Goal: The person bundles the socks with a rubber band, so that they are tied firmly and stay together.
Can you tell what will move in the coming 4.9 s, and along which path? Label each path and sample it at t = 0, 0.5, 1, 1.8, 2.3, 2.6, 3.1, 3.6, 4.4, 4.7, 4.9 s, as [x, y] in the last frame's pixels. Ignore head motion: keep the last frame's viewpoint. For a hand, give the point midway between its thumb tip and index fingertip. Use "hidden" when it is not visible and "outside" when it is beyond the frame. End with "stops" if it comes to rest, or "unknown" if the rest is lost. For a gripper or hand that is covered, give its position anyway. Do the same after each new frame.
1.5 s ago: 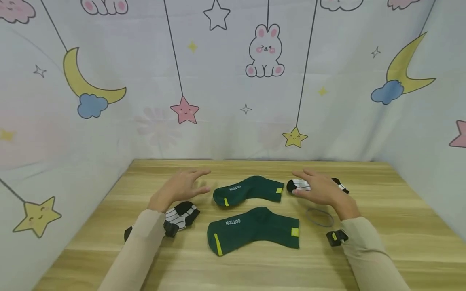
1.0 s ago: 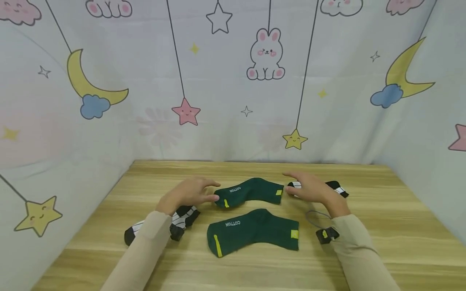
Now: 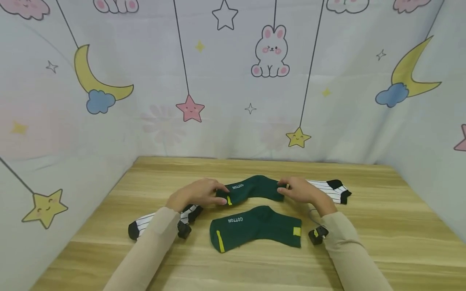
dark green sock with yellow marks: [251, 188] [253, 191] [253, 191] [251, 193] [252, 189] [253, 188] [255, 189] [257, 195] [259, 204] [258, 209] [257, 214]
left hand: [224, 196] [221, 198] [220, 198] [218, 195] [218, 191] [217, 191] [218, 191] [217, 195] [218, 203] [217, 208] [216, 212]
right hand: [272, 187] [277, 192] [276, 190] [275, 185] [278, 181] [281, 181] [287, 182] [290, 187] [291, 193] [292, 199] [291, 204]

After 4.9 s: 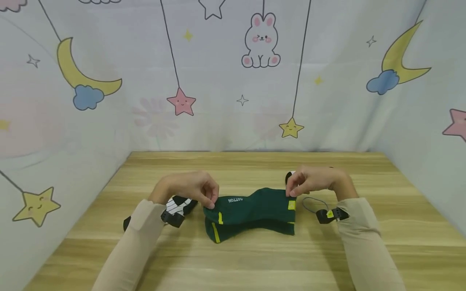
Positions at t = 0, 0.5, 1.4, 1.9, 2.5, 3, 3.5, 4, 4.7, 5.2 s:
dark green sock with yellow marks: [250, 205] [252, 211] [253, 207] [253, 197] [249, 186] [249, 186] [248, 186] [241, 190] stops
dark green sock with yellow marks: [250, 224] [250, 224] [253, 219] [253, 209] [250, 198] stops
left hand: [209, 205] [208, 212] [209, 211] [211, 198] [213, 186] [215, 190] [213, 190] [204, 189] [175, 193] [152, 206]
right hand: [284, 195] [283, 202] [281, 198] [280, 190] [279, 185] [277, 185] [274, 182] [265, 177] [237, 176] [213, 182]

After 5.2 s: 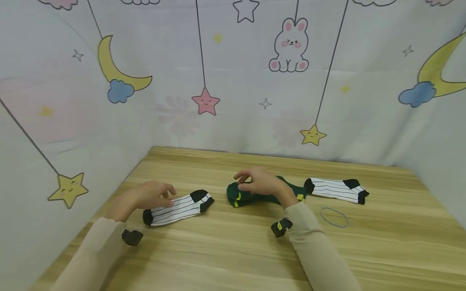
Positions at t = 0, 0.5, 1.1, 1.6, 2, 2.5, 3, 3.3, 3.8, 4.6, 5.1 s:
white striped ankle sock with black toe and heel: [178, 209] [176, 210] [175, 212] [175, 212] [180, 206] [189, 198] [204, 197] [214, 196] [233, 191] [251, 189] [257, 186]
left hand: [172, 201] [156, 210] [156, 211] [157, 208] [163, 199] [170, 197] [184, 195] [193, 192] [209, 187] [227, 184] [233, 181]
right hand: [232, 182] [213, 191] [207, 201] [208, 198] [210, 190] [216, 182] [232, 183] [241, 182] [258, 180] [273, 179] [282, 174]

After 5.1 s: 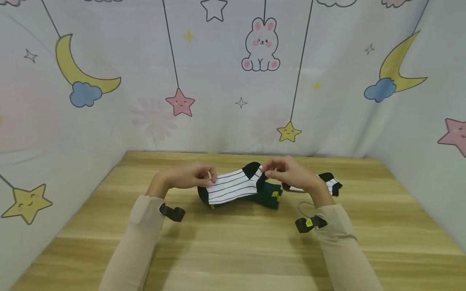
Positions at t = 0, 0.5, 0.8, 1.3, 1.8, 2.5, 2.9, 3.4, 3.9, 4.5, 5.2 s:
white striped ankle sock with black toe and heel: [232, 186] [236, 189] [238, 185] [241, 185] [245, 191] [249, 192] [249, 192] [250, 192] [252, 191] [253, 184] [253, 184]
left hand: [210, 183] [215, 185] [219, 183] [222, 182] [224, 184] [224, 193] [223, 194] [223, 193] [226, 195] [232, 187] [254, 185]
right hand: [259, 172] [264, 173] [266, 174] [268, 176] [271, 183] [273, 188] [272, 189] [272, 189] [273, 190] [284, 186] [298, 175]

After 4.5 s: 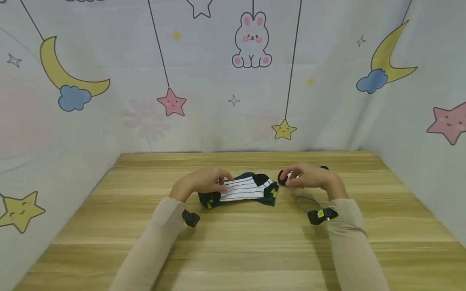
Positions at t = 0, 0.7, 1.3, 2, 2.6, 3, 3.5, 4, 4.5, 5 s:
white striped ankle sock with black toe and heel: [293, 177] [293, 177] [293, 177] [293, 177] [293, 177] [311, 172] [311, 171] [308, 171] [309, 172] [312, 168]
left hand: [228, 186] [249, 183] [265, 182] [281, 187] [287, 189] [283, 188] [283, 186] [281, 187] [280, 187] [282, 181]
right hand: [280, 182] [294, 170] [310, 167] [316, 168] [319, 170] [315, 172] [318, 172] [318, 176] [321, 178] [321, 173]

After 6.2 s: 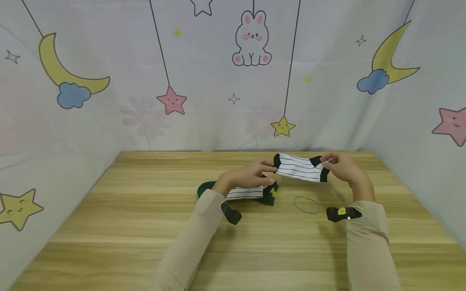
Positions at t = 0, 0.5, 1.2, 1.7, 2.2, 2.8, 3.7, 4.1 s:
white striped ankle sock with black toe and heel: [300, 168] [294, 166] [283, 166] [275, 166] [263, 169] [252, 174] [245, 183] [243, 185]
left hand: [271, 174] [262, 173] [250, 175] [241, 177] [229, 179] [220, 185] [212, 193] [211, 194]
right hand: [316, 162] [312, 159] [305, 159] [296, 159] [285, 162] [273, 165] [265, 172] [264, 175]

